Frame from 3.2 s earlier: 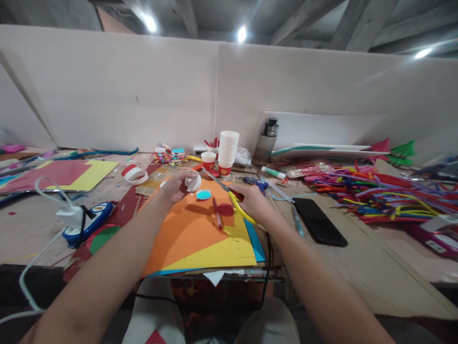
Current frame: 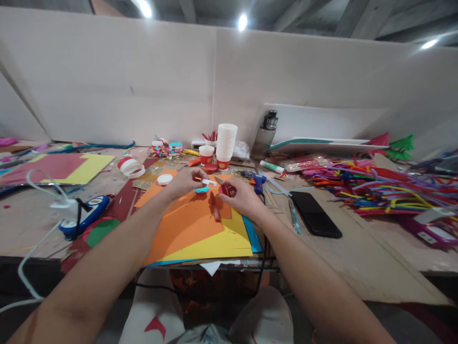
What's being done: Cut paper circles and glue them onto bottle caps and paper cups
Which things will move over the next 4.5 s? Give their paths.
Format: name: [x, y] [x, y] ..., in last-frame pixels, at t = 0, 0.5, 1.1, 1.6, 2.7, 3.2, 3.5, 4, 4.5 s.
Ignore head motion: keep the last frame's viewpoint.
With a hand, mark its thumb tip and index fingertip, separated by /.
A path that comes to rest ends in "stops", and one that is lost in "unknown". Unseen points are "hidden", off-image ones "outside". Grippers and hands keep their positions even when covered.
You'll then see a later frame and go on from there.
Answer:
white round cap: [208, 183] [210, 194] [211, 198] [211, 198] [213, 176] stops
cap with teal paper circle: [202, 189] [202, 189] [203, 190] [200, 178] [200, 174] [210, 169] stops
red paper circle: [228, 190] [229, 189] [227, 189] [218, 176] [215, 191] stops
left hand: [206, 186]/[206, 182] [208, 197]/[210, 192] [204, 185]/[200, 186] [197, 174]/[197, 169] [200, 169]/[208, 164] [212, 173]/[219, 160] [211, 175]/[217, 160] [211, 174]/[218, 163] [211, 177]/[219, 164]
right hand: [221, 194]/[220, 188] [221, 193]/[221, 186] [219, 194]/[221, 186] [213, 179]/[215, 173] [214, 185]/[212, 167] [213, 180]/[219, 165] [212, 181]/[218, 164] stops

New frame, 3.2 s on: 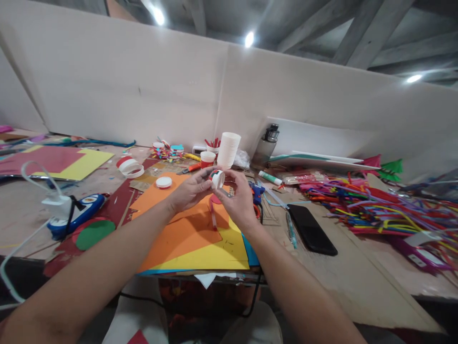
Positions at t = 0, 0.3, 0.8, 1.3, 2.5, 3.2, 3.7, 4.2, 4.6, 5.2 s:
left hand: [215, 181]/[221, 168] [214, 182]/[220, 168] [213, 182]/[220, 171] [214, 185]/[221, 172] [205, 179]/[217, 171] [201, 173]/[217, 171] [206, 181]/[216, 170] [209, 185]/[216, 171] [211, 187]/[216, 172] [205, 167]/[218, 178]

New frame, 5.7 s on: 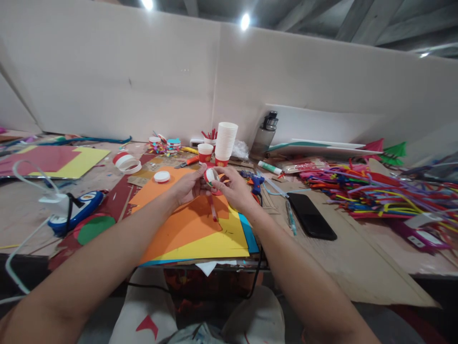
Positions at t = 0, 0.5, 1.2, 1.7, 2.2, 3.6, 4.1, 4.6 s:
white round cap: [211, 176] [214, 176] [214, 174] [203, 163] [203, 161] [211, 168] stops
cap with teal paper circle: [206, 177] [208, 176] [209, 173] [202, 168] [202, 167] hidden hidden hidden
left hand: [205, 162]/[217, 176] [208, 166]/[217, 172] [211, 180]/[214, 162] [193, 155]/[206, 163] [191, 153]/[205, 161] [207, 174]/[210, 154] [208, 176]/[212, 157] [210, 180]/[212, 159]
right hand: [212, 182]/[210, 171] [212, 184]/[211, 168] [214, 183]/[213, 162] [221, 171]/[221, 163] [216, 176]/[216, 169] [220, 174]/[222, 179] [222, 173]/[223, 179] [223, 170]/[224, 179]

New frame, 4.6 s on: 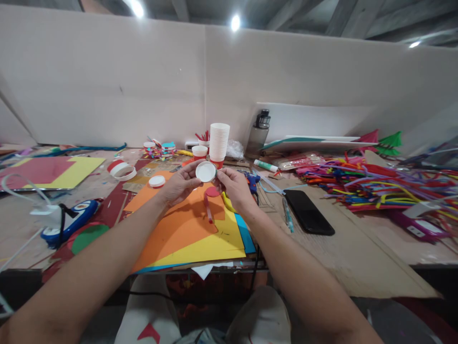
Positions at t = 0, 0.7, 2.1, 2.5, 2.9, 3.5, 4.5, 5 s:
white round cap: [205, 172] [210, 173] [208, 176] [208, 176] [207, 177] [206, 177] [205, 178] [199, 191]
left hand: [203, 182]/[205, 161] [210, 183]/[209, 163] [208, 186]/[205, 168] [209, 187]/[205, 168] [207, 188]/[206, 170] [206, 187]/[205, 169] [205, 187]/[206, 170] [197, 181]/[198, 169]
right hand: [215, 171]/[216, 180] [217, 170]/[217, 171] [210, 185]/[206, 169] [207, 186]/[207, 168] [207, 187]/[206, 171] [208, 186]/[207, 172] [206, 187]/[207, 173] [200, 197]/[203, 189]

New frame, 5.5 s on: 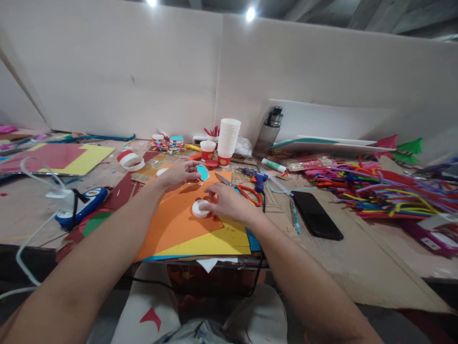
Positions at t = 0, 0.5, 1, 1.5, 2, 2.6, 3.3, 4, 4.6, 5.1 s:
cap with teal paper circle: [203, 173] [204, 178] [203, 182] stops
red paper cup: [208, 146] [208, 146] [208, 146] [208, 146] [205, 145] [198, 154] [205, 159] [224, 160] [221, 163] [219, 173]
red paper cup: [208, 154] [208, 154] [208, 154] [208, 154] [203, 154] [190, 158] [194, 160] [196, 157] [195, 157] [199, 160]
teal and green paper cutouts: hidden hidden hidden hidden hidden [196, 157] [200, 160] [220, 162] [218, 164] [218, 175]
left hand: [202, 176]/[204, 166] [203, 182]/[207, 171] [202, 187]/[208, 176] [201, 170]/[200, 166] [193, 161]/[194, 158] [204, 165]/[197, 146] [206, 168]/[201, 150] [201, 164]/[194, 145] [202, 166]/[193, 146] [206, 171]/[197, 153]
right hand: [201, 206]/[205, 195] [216, 189]/[216, 188] [217, 192]/[214, 196] [212, 173]/[211, 169] [207, 152]/[206, 147] [202, 165]/[198, 168] [212, 172]/[204, 172] [231, 170]/[226, 176] [229, 173]/[224, 179] [229, 178]/[223, 182]

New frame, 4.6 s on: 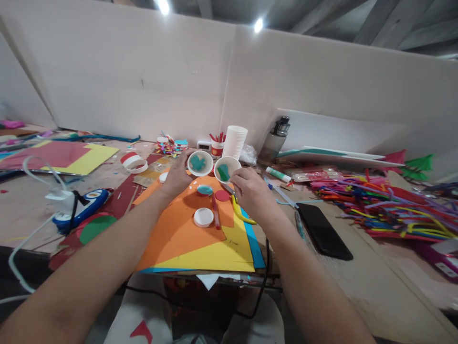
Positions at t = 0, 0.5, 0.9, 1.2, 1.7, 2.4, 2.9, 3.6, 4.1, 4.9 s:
red paper cup: [227, 171] [223, 181] [224, 193] [224, 193] [221, 193] [226, 195] [233, 206] [234, 208] [235, 208] [240, 203]
red paper cup: [200, 163] [203, 167] [193, 159] [196, 174] [198, 177] [201, 182] [203, 179] [203, 180] [205, 181] [206, 183]
teal and green paper cutouts: [223, 172] [223, 183] [223, 192] [223, 198] [226, 197] [231, 194] [233, 211] [232, 213] [230, 215] [234, 211]
left hand: [206, 173]/[198, 152] [210, 178]/[202, 159] [200, 172]/[197, 152] [193, 187]/[202, 167] unknown
right hand: [234, 182]/[228, 188] [234, 187]/[227, 191] [226, 203]/[226, 202] [221, 206]/[219, 182] [218, 210]/[219, 182] [229, 210]/[219, 181] [237, 213]/[222, 200] [237, 218]/[226, 204] [237, 217]/[227, 203] [244, 216]/[230, 197]

